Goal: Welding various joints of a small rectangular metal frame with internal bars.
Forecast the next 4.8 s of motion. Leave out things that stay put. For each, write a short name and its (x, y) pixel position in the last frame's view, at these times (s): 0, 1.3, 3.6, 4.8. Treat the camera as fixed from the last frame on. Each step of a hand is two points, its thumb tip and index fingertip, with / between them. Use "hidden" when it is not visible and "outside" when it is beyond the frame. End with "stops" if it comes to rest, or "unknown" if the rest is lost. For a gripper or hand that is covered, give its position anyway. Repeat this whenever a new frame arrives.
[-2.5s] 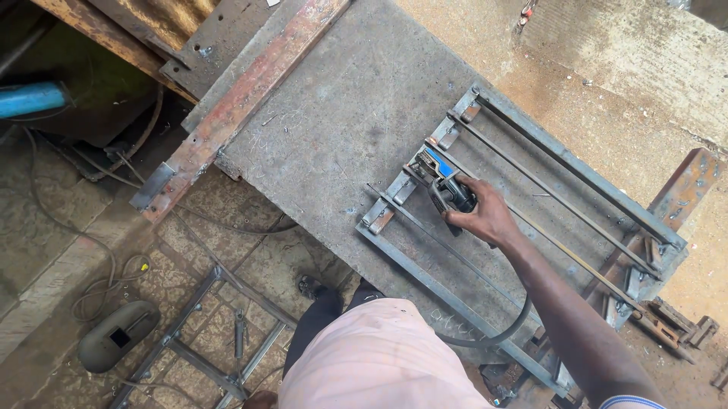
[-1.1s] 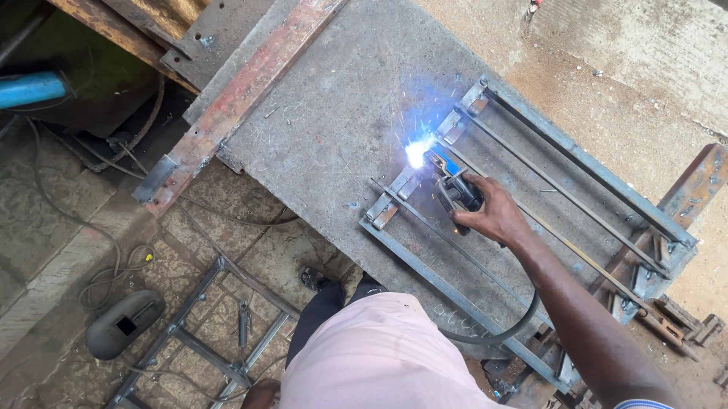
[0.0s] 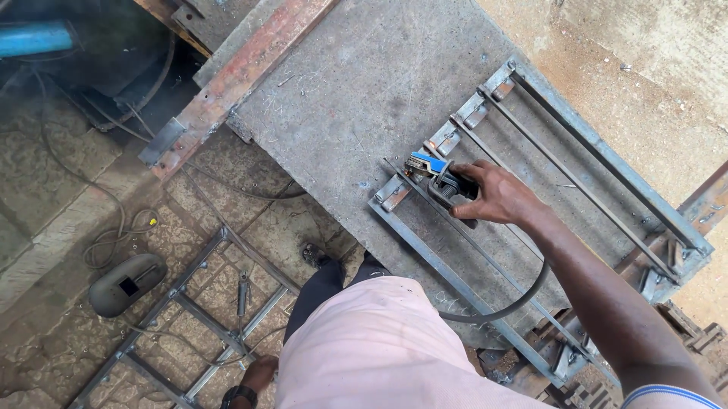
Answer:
black and blue electrode holder: (446, 182) (447, 183) outside outside
left hand: (279, 360)/(283, 365) (278, 360)/(282, 366) (260, 240)/(257, 251) (327, 287)/(312, 282)
right hand: (452, 216)/(461, 169) (450, 212)/(457, 170) outside outside

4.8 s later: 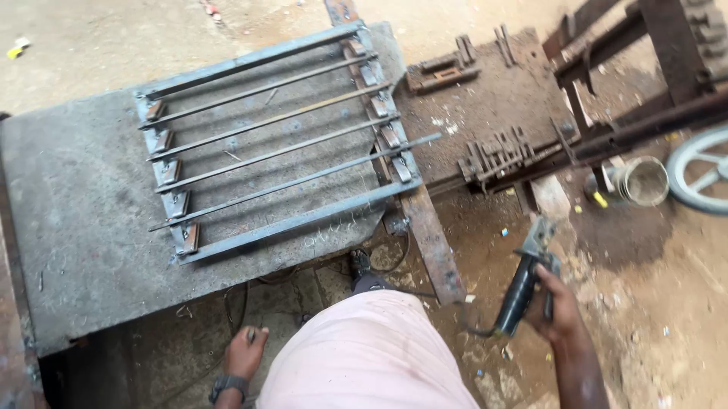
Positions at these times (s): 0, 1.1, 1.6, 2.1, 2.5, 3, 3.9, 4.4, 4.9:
small rectangular metal frame with bars: (276, 140) (281, 142) (270, 141) (269, 104) (286, 129) outside (172, 93) (263, 93) (283, 150)
left hand: (265, 329)/(256, 342) (309, 215)/(311, 215) (307, 198)/(307, 197) (285, 121)/(247, 124) (312, 157)/(270, 155) (14, 114)/(76, 117) (130, 177)/(133, 189) outside (293, 48)/(285, 48)

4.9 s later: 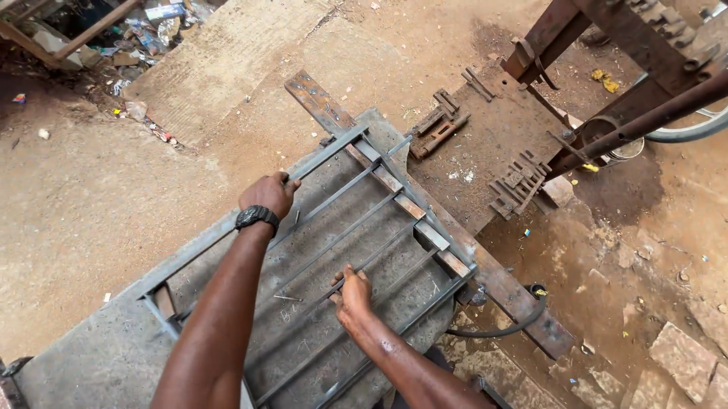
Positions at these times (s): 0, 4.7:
left hand: (298, 181)/(287, 180) outside

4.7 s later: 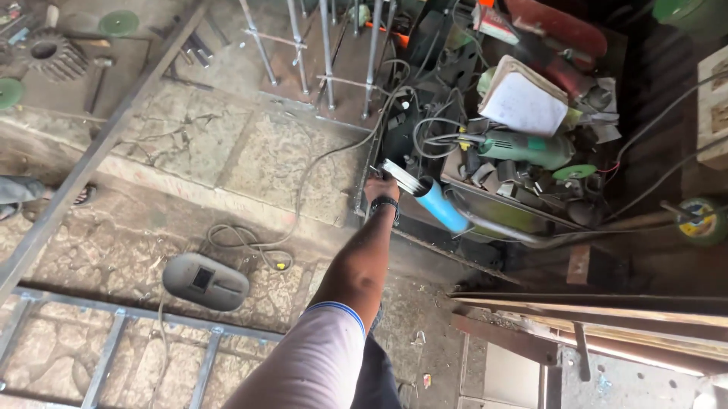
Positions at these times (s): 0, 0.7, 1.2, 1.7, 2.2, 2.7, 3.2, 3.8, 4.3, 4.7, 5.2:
left hand: (385, 168)/(382, 176) (328, 363)/(333, 366) outside outside outside outside outside outside outside outside outside

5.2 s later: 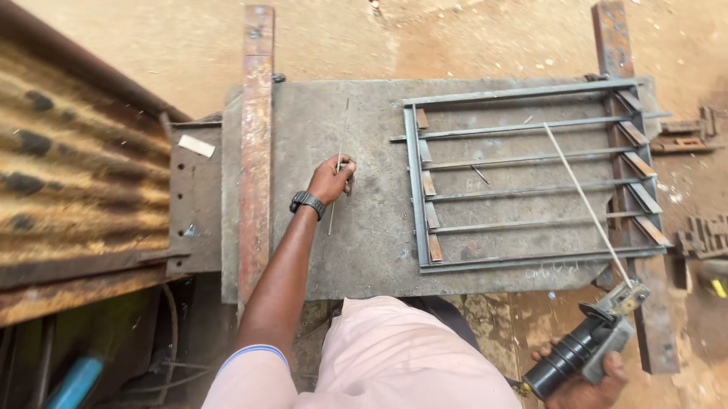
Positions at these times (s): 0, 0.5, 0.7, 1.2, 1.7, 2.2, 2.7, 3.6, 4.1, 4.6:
black and blue electrode holder: (591, 341) (553, 332) (548, 332) (538, 332) (511, 291) (455, 244) (440, 230) (426, 260) (421, 261) (411, 261)
welding rod: (587, 204) (553, 202) (543, 200) (535, 192) (493, 171) (423, 155) (417, 153) (409, 170) (408, 173) (404, 174)
welding rod: (336, 191) (393, 135) (409, 130) (382, 143) (379, 132) (372, 147) (371, 148) stops
short dark metal bar piece: (349, 182) (396, 147) (407, 147) (399, 148) (398, 142) (397, 143) (397, 142) (395, 140) (395, 140) (400, 144)
left hand: (354, 168)/(354, 165) (394, 157)/(391, 150) (404, 153)/(400, 145) (384, 167)/(377, 160) (384, 144)/(383, 144) (384, 141)/(383, 143) (384, 140)/(382, 144) (385, 141)/(382, 145) (385, 138)/(381, 144) (390, 147)/(386, 150)
right hand: (617, 358)/(579, 336) (574, 345)/(545, 322) (564, 345)/(536, 326) (560, 349)/(527, 322) (478, 306)/(506, 293) (415, 277)/(458, 255) (402, 264)/(459, 231) (397, 293)/(452, 240) (395, 295)/(449, 241) (391, 291)/(439, 243)

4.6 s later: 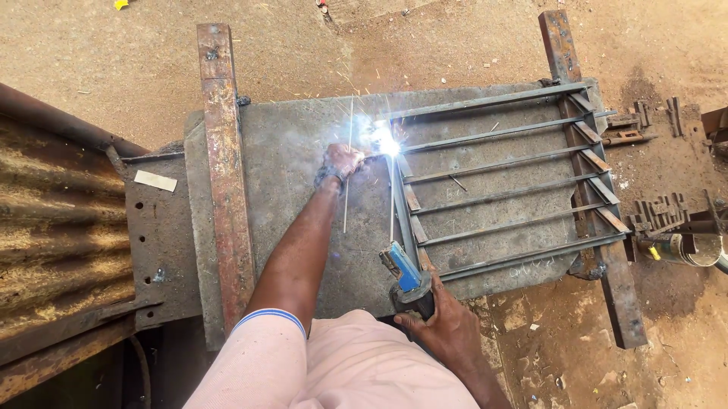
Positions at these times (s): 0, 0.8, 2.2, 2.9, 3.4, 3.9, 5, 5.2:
left hand: (364, 159)/(360, 162) (364, 156)/(363, 161) (361, 159)/(353, 161) (361, 156)/(356, 159) (361, 155)/(356, 158) (359, 153)/(355, 156) (358, 154)/(354, 156) (344, 148)/(344, 153)
right hand: (395, 323)/(436, 265) (395, 319)/(430, 259) (397, 317)/(438, 266) (398, 314)/(435, 262) (398, 314)/(434, 259) (399, 316)/(433, 258) (393, 309)/(425, 253) (394, 310)/(422, 268)

